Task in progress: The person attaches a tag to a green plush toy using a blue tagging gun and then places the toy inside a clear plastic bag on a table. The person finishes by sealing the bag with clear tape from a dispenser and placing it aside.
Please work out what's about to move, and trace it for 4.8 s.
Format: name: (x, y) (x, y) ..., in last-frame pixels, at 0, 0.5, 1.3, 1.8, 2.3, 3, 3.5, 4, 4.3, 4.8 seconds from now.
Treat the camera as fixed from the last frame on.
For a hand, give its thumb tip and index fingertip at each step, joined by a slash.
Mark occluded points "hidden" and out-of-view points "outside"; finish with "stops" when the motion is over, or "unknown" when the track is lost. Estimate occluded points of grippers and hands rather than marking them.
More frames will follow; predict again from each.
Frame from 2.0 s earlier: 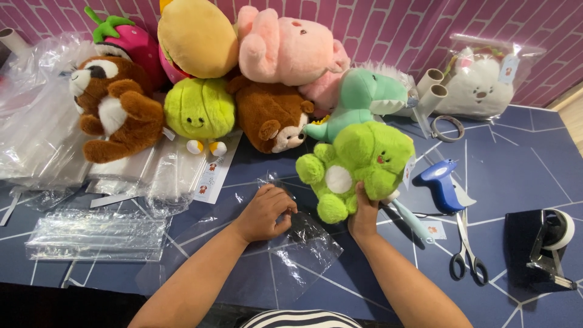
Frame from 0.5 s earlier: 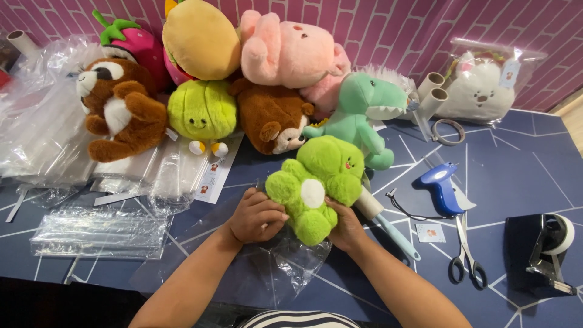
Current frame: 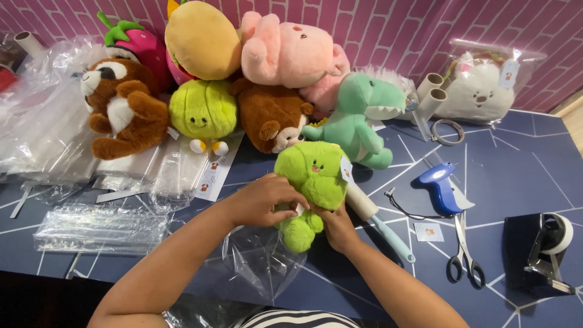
green frog plush with white belly: (310, 190) (308, 189) (298, 179) (293, 188) (299, 203) (282, 183) (280, 206) (278, 204) (270, 217) (270, 239)
clear plastic bag: (244, 260) (249, 261) (245, 250) (254, 249) (254, 250) (250, 239) (254, 241) (256, 240) (252, 243) (258, 243)
left hand: (297, 214)/(306, 207) (291, 237)/(282, 229) (293, 184)/(281, 148) (275, 188)/(269, 187) (279, 181)/(267, 181) (260, 154)/(260, 151) (256, 166)/(263, 167) (260, 164)/(266, 163) (266, 166)/(268, 175) (264, 157)/(267, 170)
right hand: (309, 204)/(331, 178) (310, 196)/(335, 176) (314, 193)/(330, 179) (331, 180)/(332, 172) (323, 207)/(336, 169) (318, 231)/(326, 184) (315, 220)/(322, 214) (316, 207)/(320, 205) (319, 206)/(321, 205) (323, 194)/(325, 196)

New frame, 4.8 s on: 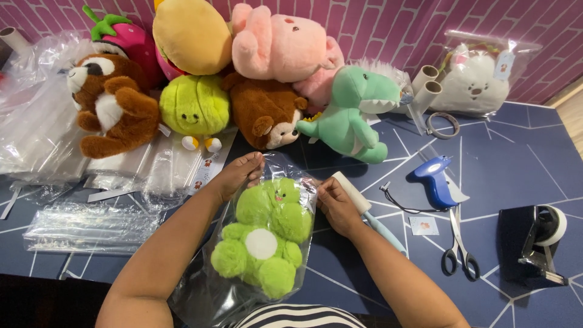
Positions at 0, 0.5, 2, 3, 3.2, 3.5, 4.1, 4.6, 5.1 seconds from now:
green frog plush with white belly: (267, 234) (268, 233) (266, 222) (275, 218) (268, 219) (264, 204) (258, 193) (260, 191) (255, 189)
clear plastic bag: (255, 239) (260, 237) (264, 227) (282, 227) (275, 228) (274, 222) (270, 217) (273, 216) (272, 212)
left hand: (260, 152)/(264, 165) (286, 155)/(281, 141) (170, 215)/(154, 191) (240, 165)/(228, 128) (275, 239)/(278, 201) (270, 238)/(276, 203) (261, 210)/(263, 181) (275, 215)/(273, 181) (173, 193)/(170, 187)
right hand: (319, 188)/(322, 191) (333, 180)/(330, 181) (356, 177)/(342, 172) (300, 265)/(316, 201) (291, 272)/(302, 205) (291, 241)/(304, 197) (284, 223)/(297, 190) (295, 212)/(302, 190) (378, 206)/(380, 204)

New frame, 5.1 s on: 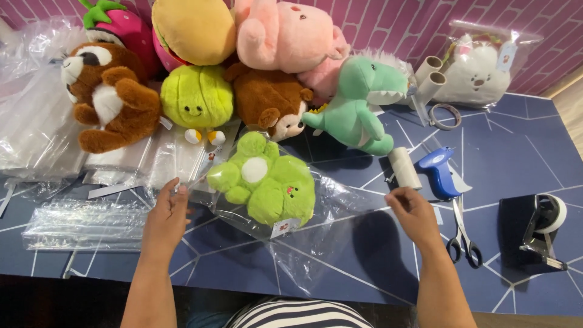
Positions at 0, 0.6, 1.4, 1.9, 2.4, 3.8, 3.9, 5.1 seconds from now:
green frog plush with white belly: (265, 182) (287, 211) (300, 192) (302, 187) (302, 187) (300, 194) stops
clear plastic bag: (282, 205) (293, 228) (307, 217) (304, 213) (304, 213) (303, 216) stops
left hand: (184, 187)/(178, 180) (219, 184)/(215, 169) (270, 153)/(265, 154) (243, 201)/(229, 182) (271, 272)/(243, 221) (253, 278)/(265, 268) (254, 279)/(265, 264) (244, 276)/(251, 271)
right hand: (387, 197)/(389, 196) (351, 267)/(336, 245) (332, 172)/(333, 167) (368, 222)/(374, 193) (358, 262)/(372, 223) (368, 266)/(364, 247) (369, 266)/(360, 266) (360, 272)/(357, 271)

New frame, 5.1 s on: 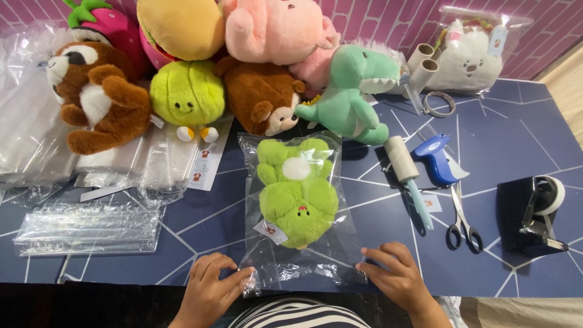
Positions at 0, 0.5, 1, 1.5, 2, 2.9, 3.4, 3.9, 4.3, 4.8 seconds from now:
left hand: (244, 277)/(251, 271) (247, 289)/(250, 288) (241, 281)/(249, 281) (253, 284)/(250, 282) (249, 270)/(252, 272) (249, 272)/(252, 272) (252, 269)/(244, 279) stops
right hand: (362, 266)/(358, 265) (358, 281)/(360, 281) (354, 277)/(356, 278) (350, 271)/(348, 264) (351, 258)/(349, 259) (355, 253)/(355, 253) (353, 255)/(357, 257) (352, 254)/(355, 254) (355, 250)/(355, 256) (351, 252)/(357, 256)

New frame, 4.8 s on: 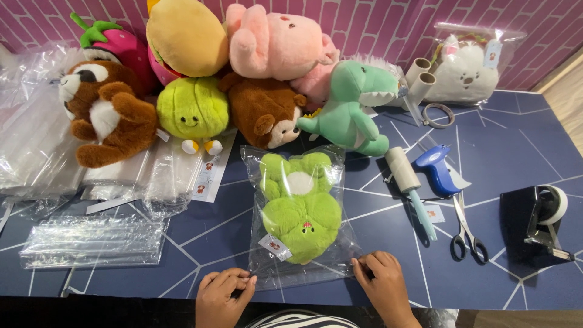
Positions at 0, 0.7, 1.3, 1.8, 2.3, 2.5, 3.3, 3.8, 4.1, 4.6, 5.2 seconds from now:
left hand: (254, 278)/(245, 292) (254, 281)/(246, 294) (254, 286)/(262, 288) (246, 286)/(262, 281) (244, 282)/(259, 283) (239, 287)/(255, 281) (252, 287)/(252, 283) (252, 281)/(250, 277) (253, 278)/(241, 279) (252, 280)/(269, 277) (270, 281)/(279, 275)
right hand: (353, 264)/(359, 268) (353, 265)/(361, 267) (363, 264)/(360, 263) (356, 277)/(348, 270) (357, 279)/(349, 269) (363, 273)/(350, 268) (353, 273)/(350, 269) (350, 263)/(351, 264) (348, 260)/(354, 265) (347, 258)/(354, 257) (332, 275)/(320, 263)

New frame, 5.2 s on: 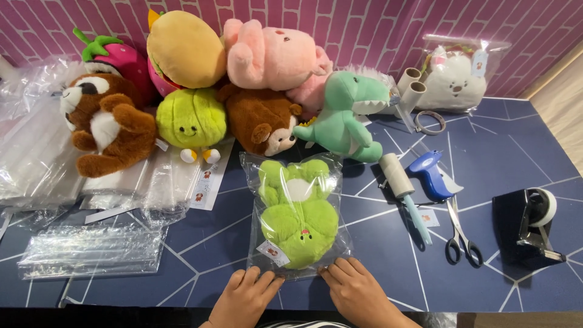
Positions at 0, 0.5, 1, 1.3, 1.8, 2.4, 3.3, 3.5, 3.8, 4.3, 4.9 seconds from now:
green frog plush with white belly: (298, 212) (298, 211) (297, 209) (301, 209) (303, 204) (303, 201) stops
black tape dispenser: (529, 224) (529, 224) (529, 224) (529, 224) (529, 224) (529, 224) (529, 224) (529, 224) (529, 224) (527, 225) (499, 189)
left hand: (270, 287)/(279, 281) (264, 287)/(281, 277) (299, 277)/(317, 279) (304, 268)/(316, 265) (310, 261)/(319, 256) (311, 258)/(319, 254) (314, 257)/(320, 254) (312, 257)/(314, 248) stops
right hand: (331, 280)/(319, 268) (320, 272)/(323, 270) (324, 269)/(324, 265) (330, 273)/(332, 271) (338, 266)/(335, 259) (354, 273)/(342, 283) (336, 248)/(337, 271) (333, 256)/(332, 275) (443, 217)/(442, 220) (554, 244)/(546, 254) (507, 210)/(515, 210)

